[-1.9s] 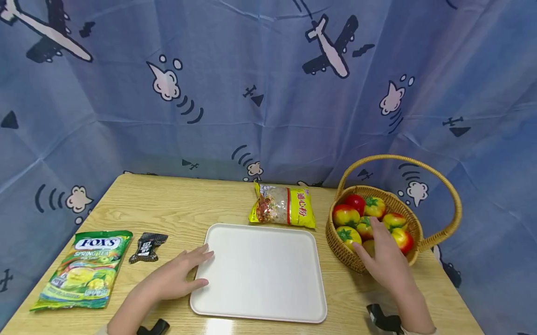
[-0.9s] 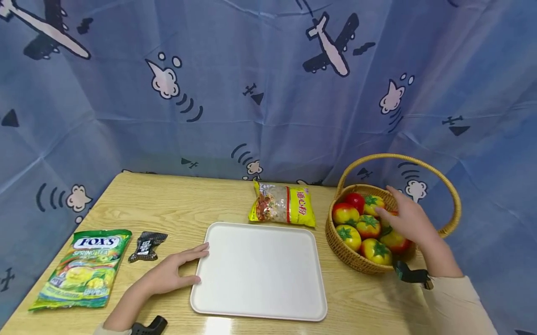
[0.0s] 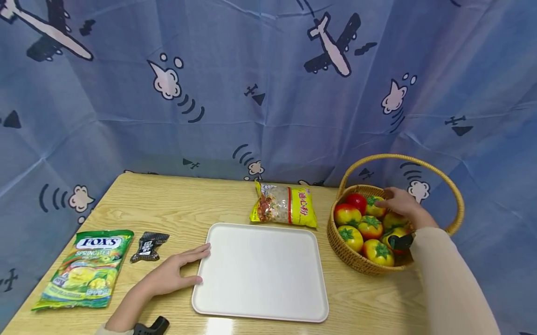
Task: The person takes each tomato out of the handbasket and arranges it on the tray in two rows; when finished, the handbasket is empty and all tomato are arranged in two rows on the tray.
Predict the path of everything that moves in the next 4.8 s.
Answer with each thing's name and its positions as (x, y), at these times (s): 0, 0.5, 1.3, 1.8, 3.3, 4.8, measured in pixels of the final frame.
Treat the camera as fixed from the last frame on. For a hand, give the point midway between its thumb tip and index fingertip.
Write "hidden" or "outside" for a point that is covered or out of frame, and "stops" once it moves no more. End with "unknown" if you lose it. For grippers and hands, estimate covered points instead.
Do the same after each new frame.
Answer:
yellow-red tomato with green stem: (375, 207) (374, 205) (374, 205) (379, 200) (368, 199) (262, 217)
right hand: (387, 197) (383, 204) (379, 205) (387, 199) (377, 194) (272, 214)

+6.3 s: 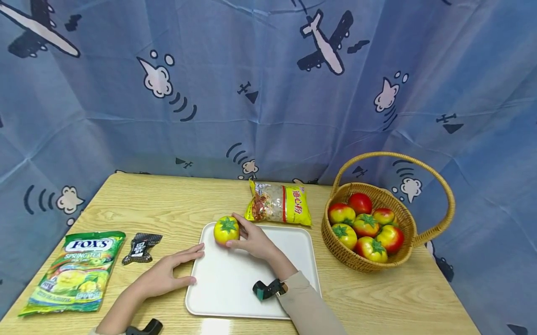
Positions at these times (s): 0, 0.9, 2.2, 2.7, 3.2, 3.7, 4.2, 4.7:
right hand: (238, 226) (246, 223) (336, 197) (366, 182) (365, 188) (363, 196) (363, 201) (363, 201)

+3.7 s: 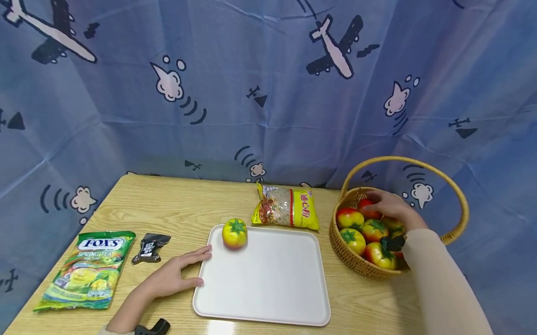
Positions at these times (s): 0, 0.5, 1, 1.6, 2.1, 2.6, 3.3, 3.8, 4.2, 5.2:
yellow-red tomato with green stem: (368, 207) (368, 207) (368, 207) (370, 206) (375, 203) (373, 201) (371, 200) (362, 202) (346, 206) (290, 210)
right hand: (371, 200) (372, 206) (372, 206) (373, 205) (378, 200) (380, 197) (381, 194) (371, 197) (357, 204) (301, 207)

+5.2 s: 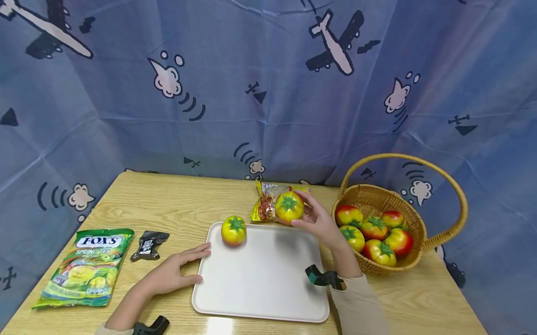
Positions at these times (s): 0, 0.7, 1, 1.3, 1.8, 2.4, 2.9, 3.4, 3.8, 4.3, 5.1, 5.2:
yellow-red tomato with green stem: (289, 207) (268, 218) (262, 226) (260, 230) (255, 232) stops
right hand: (301, 204) (280, 216) (275, 223) (270, 227) (267, 228) (268, 228) (277, 223) (293, 213) (312, 211) (340, 209) (391, 208) (393, 209)

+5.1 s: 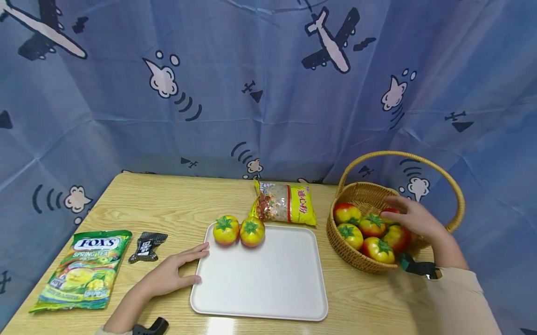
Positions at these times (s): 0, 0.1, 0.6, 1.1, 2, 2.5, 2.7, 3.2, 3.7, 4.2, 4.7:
yellow-red tomato with green stem: (390, 216) (390, 216) (389, 215) (389, 214) (388, 212) (387, 211) (387, 211) (387, 205) (383, 196) (375, 198) (354, 204)
right hand: (389, 205) (390, 207) (393, 209) (394, 211) (393, 211) (393, 211) (393, 210) (391, 201) (389, 193) (379, 192) (361, 200)

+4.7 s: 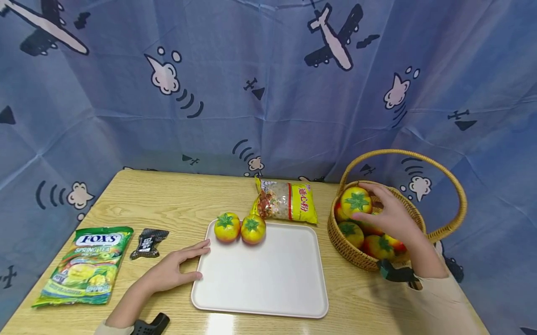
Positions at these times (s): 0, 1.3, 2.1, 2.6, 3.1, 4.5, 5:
yellow-red tomato with green stem: (356, 203) (291, 217) (280, 227) (277, 228) stops
right hand: (363, 199) (299, 211) (287, 220) (285, 223) (284, 225) (333, 204) (375, 197)

